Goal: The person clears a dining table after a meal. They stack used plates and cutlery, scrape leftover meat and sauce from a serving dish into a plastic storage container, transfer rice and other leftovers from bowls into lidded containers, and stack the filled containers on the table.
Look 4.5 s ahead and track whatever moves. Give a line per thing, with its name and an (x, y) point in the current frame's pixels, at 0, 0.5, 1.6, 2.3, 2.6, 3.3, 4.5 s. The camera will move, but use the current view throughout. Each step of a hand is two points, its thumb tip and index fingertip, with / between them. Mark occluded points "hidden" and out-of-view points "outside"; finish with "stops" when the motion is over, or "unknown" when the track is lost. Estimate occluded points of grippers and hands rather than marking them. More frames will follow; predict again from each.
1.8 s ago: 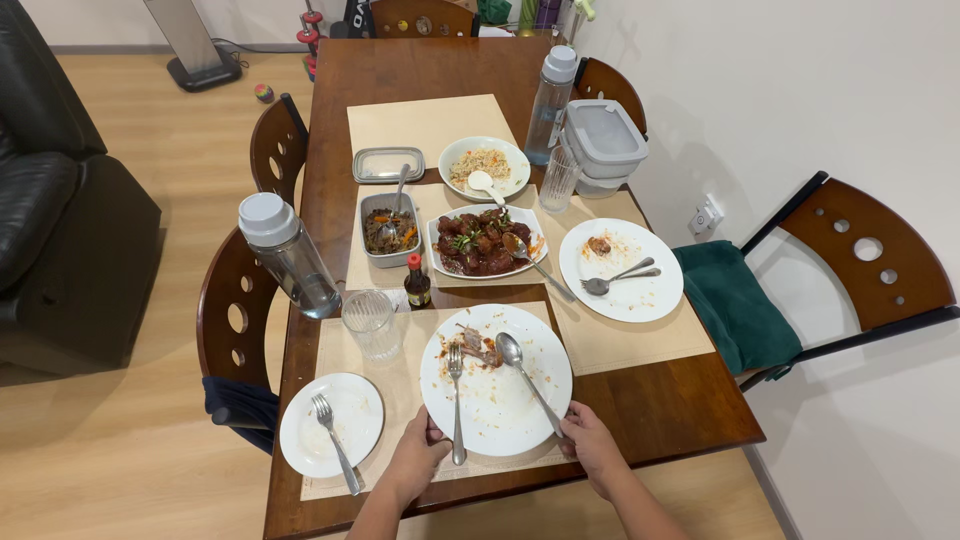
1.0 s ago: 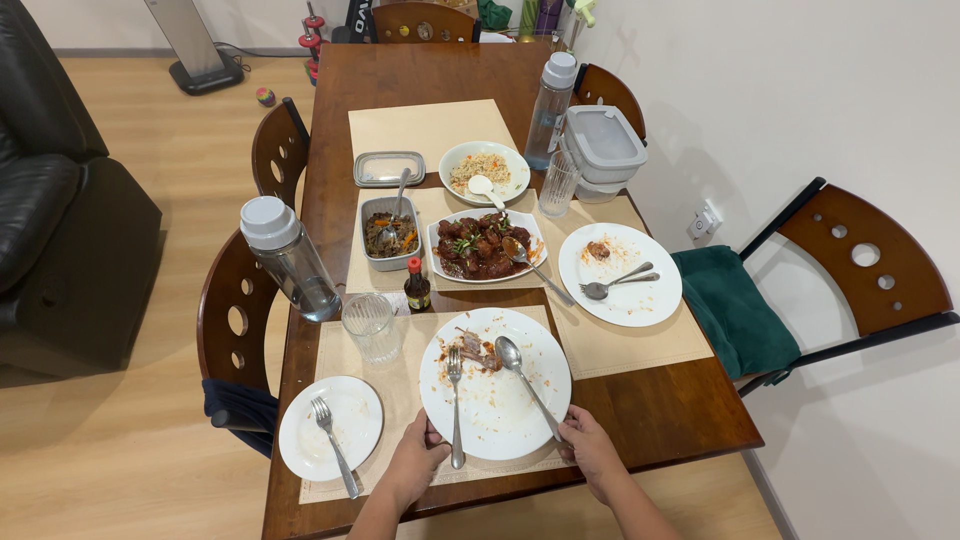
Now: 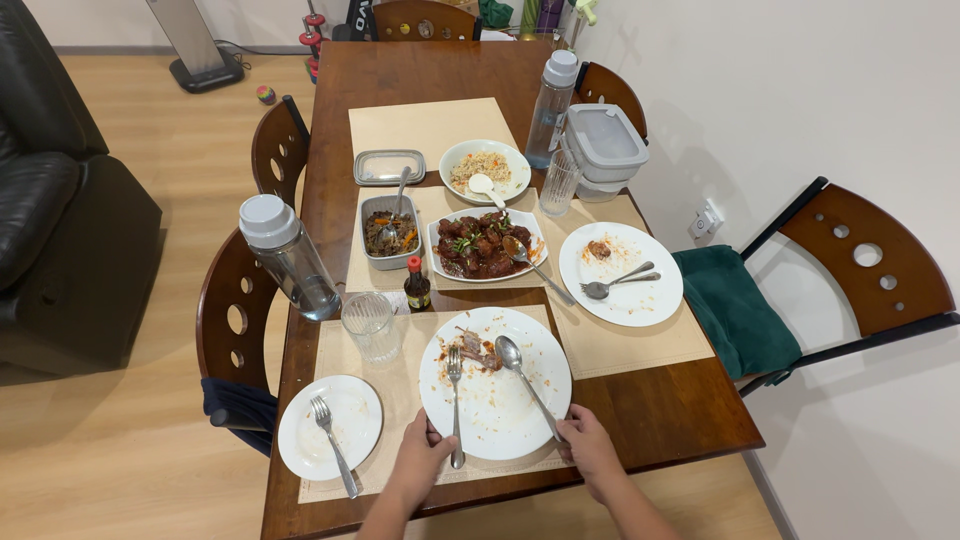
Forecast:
small white plate: (330, 426) (330, 426) (402, 430) (606, 373) (607, 368) (612, 361) (612, 361)
small metal fork: (333, 444) (333, 444) (407, 434) (611, 368) (610, 367) (677, 367) (679, 370)
left hand: (455, 441)/(444, 427) (441, 437)/(408, 422) (380, 459)/(372, 454) (579, 410)/(576, 398) (595, 405)/(582, 388) (436, 451)/(421, 435) (430, 452)/(425, 458)
right hand: (559, 421)/(559, 409) (551, 429)/(564, 418) (439, 467)/(445, 444) (631, 401)/(633, 394) (628, 399)/(631, 396) (677, 397)/(677, 389) (545, 420)/(545, 410)

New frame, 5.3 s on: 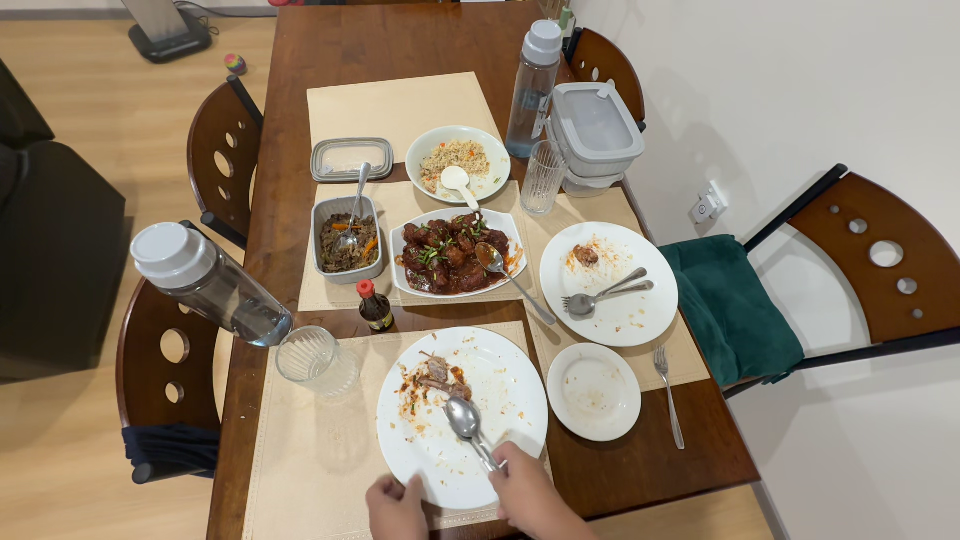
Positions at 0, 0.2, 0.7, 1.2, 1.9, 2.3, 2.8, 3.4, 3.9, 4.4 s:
large white plate with sauce smears: (462, 417) (464, 417) (461, 436) (542, 469) (548, 473) (550, 470) (550, 461) (534, 458) (523, 453) (440, 419)
metal dinner fork: (478, 444) (483, 449) (481, 484) hidden hidden hidden hidden hidden hidden hidden
metal dinner spoon: (474, 434) (477, 439) (476, 474) (582, 430) (523, 426) (544, 407) (592, 405) (605, 404) (573, 416) (607, 409)
left hand: (418, 472)/(396, 478) (410, 448)/(413, 454) (369, 444)/(385, 430) (453, 427)/(471, 422) (457, 420)/(476, 420) (467, 413)/(484, 416) (465, 400)/(483, 405) (447, 400)/(465, 405) (432, 408)/(450, 408) (356, 426)/(371, 416)
right hand: (491, 479)/(494, 471) (507, 479)/(502, 461) (518, 504)/(507, 484) (613, 466)/(601, 448) (552, 455)/(544, 438) (571, 440)/(564, 426) (612, 439)/(604, 427) (633, 440)/(624, 432) (611, 449)/(603, 441) (633, 447)/(628, 439)

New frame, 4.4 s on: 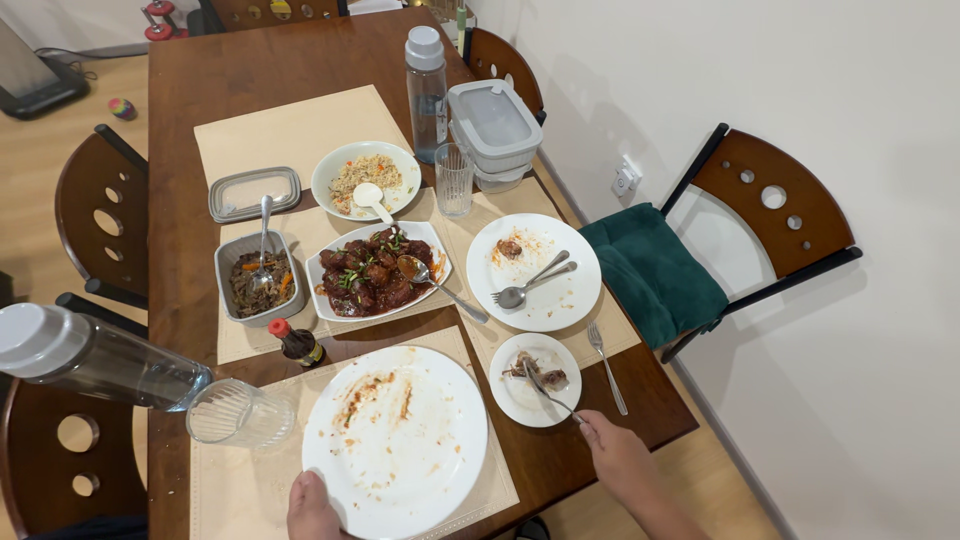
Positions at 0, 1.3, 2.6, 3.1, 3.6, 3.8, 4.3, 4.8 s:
large white plate with sauce smears: (394, 441) (371, 425) (371, 425) (371, 425) (371, 425) (371, 425) (371, 425) hidden
metal dinner spoon: (547, 395) (541, 286) (538, 292) (541, 363) (506, 425) (522, 416) (547, 404) (496, 425)
large white plate with orange stain: (534, 272) (534, 272) (536, 267) (541, 348) (487, 447) (485, 452) (469, 461) (394, 445)
metal spoon and fork pair: (531, 283) (531, 283) (531, 287) (525, 354) (502, 425) (519, 416) (546, 405) (493, 426)
left hand: (308, 469)/(325, 455) (501, 345)/(496, 341) (492, 316)/(500, 309) (459, 368)/(479, 360) (408, 434)/(425, 438) (403, 442)/(418, 445) (379, 457)/(392, 453) (310, 474)/(332, 459)
right hand: (584, 423)/(580, 416) (574, 291)/(563, 283) (580, 300)/(586, 296) (591, 386)/(595, 379) (537, 465)/(553, 466) (558, 456)/(571, 459) (575, 441)/(592, 450) (532, 464)/(548, 459)

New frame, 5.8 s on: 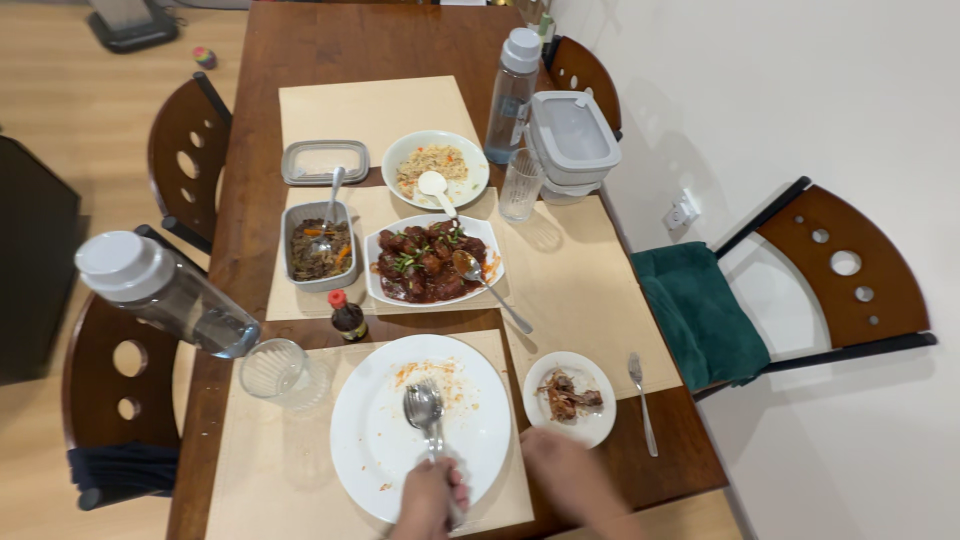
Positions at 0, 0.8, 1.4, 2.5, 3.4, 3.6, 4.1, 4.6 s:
small white plate: (569, 399) (569, 399) (569, 399) (569, 399) (569, 399) (569, 399) (566, 399) (551, 408)
small metal fork: (643, 402) (494, 418) (425, 434) (389, 445) stops
metal dinner spoon: (429, 424) (398, 407) (393, 418) (352, 433) stops
large white plate with orange stain: (422, 429) (422, 429) (422, 429) (400, 455) (380, 412) stops
metal spoon and fork pair: (430, 426) (406, 407) (403, 418) (365, 433) stops
gray lidded container: (573, 135) (573, 135) (573, 135) (573, 135) (573, 135) (572, 134) (620, 204) (588, 284)
left hand: (447, 458)/(455, 459) (411, 455)/(402, 454) (417, 454)/(400, 461) (326, 476)/(329, 457) (502, 392)/(494, 372) (492, 389)/(485, 374) (514, 419)/(509, 411) (495, 416)/(495, 417)
right hand: (536, 448)/(533, 442) (497, 443)/(497, 445) (439, 449)/(441, 450) (486, 462)/(490, 454) (615, 165)/(618, 179) (594, 160)/(594, 178) (662, 252)/(657, 259) (623, 328)/(622, 339)

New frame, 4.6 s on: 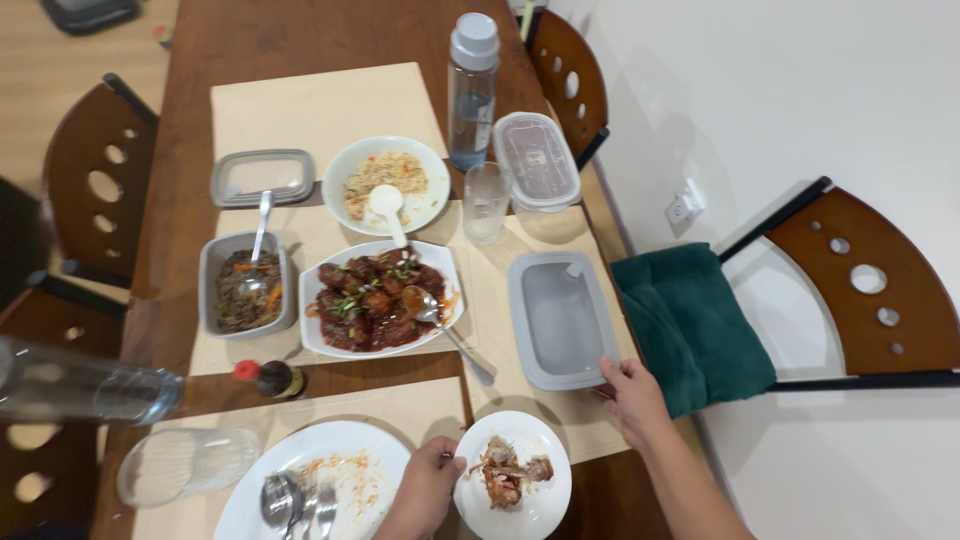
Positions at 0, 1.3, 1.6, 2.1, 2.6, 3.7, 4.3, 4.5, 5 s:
small white plate: (511, 476) (154, 534) stops
gray lidded container: (562, 320) (559, 340) (555, 345) (554, 341) (559, 342) (556, 327) (563, 274) (558, 256) (558, 256)
clear plastic container: (535, 171) (535, 171) (535, 171) (535, 171) (535, 171) (535, 171) (619, 140) (658, 250) (559, 416)
clear plastic lid: (535, 159) (535, 159) (535, 159) (535, 159) (535, 159) (535, 159) (625, 131) (668, 241) (566, 407)
right hand: (606, 358)/(606, 369) (597, 381)/(607, 401) (592, 388)/(598, 407) (575, 389)/(595, 389) (552, 419)/(562, 362) (576, 220)/(585, 217) (657, 191)/(649, 198) (694, 315)/(682, 317) (568, 478)/(567, 436)

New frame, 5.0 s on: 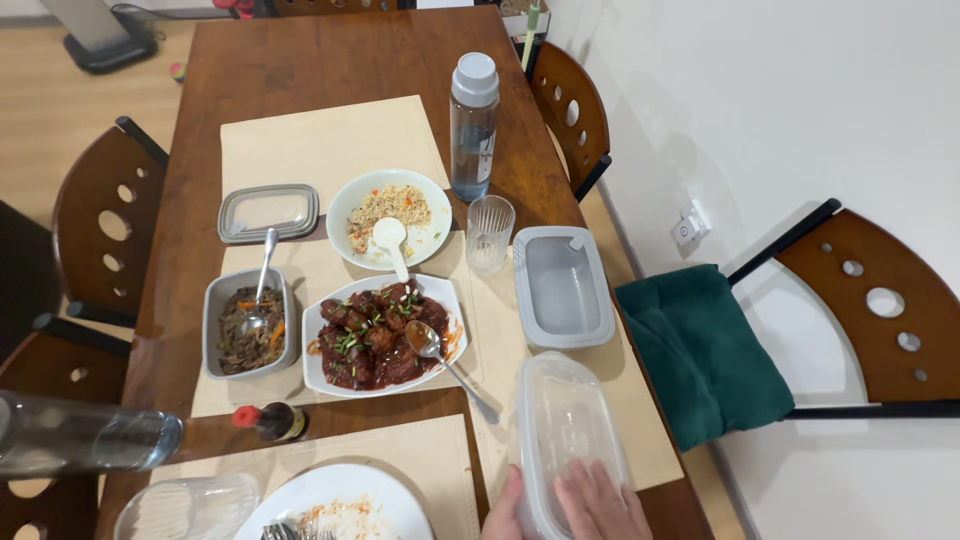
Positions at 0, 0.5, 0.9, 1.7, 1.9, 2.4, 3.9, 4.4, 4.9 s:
clear plastic container: (567, 455) (558, 478) (553, 483) (565, 457) (539, 438) stops
clear plastic lid: (574, 445) (643, 456) (641, 472) (624, 441) stops
metal serving spoon: (450, 368) (450, 368) (450, 368) (438, 374) (431, 381) (445, 365) (443, 355) (455, 382) (556, 454)
white serving dish of sauced meat: (382, 336) (382, 336) (382, 336) (382, 336) (382, 336) (382, 336) (372, 367) (387, 397) (430, 451)
left hand: (508, 463)/(543, 449) (506, 486)/(530, 469) (533, 502)/(506, 479) (468, 407)/(477, 414) (452, 408)/(457, 410) (441, 390)/(451, 390) (414, 427)/(399, 398) (401, 482)/(390, 435) outside/(429, 478)
right hand: (579, 519)/(577, 473) (691, 497)/(679, 487) (676, 505)/(676, 501) (608, 478)/(614, 467) (580, 448)/(590, 431) (481, 389)/(475, 387) (476, 369)/(476, 366) (504, 406)/(498, 398) (579, 489)/(580, 495)

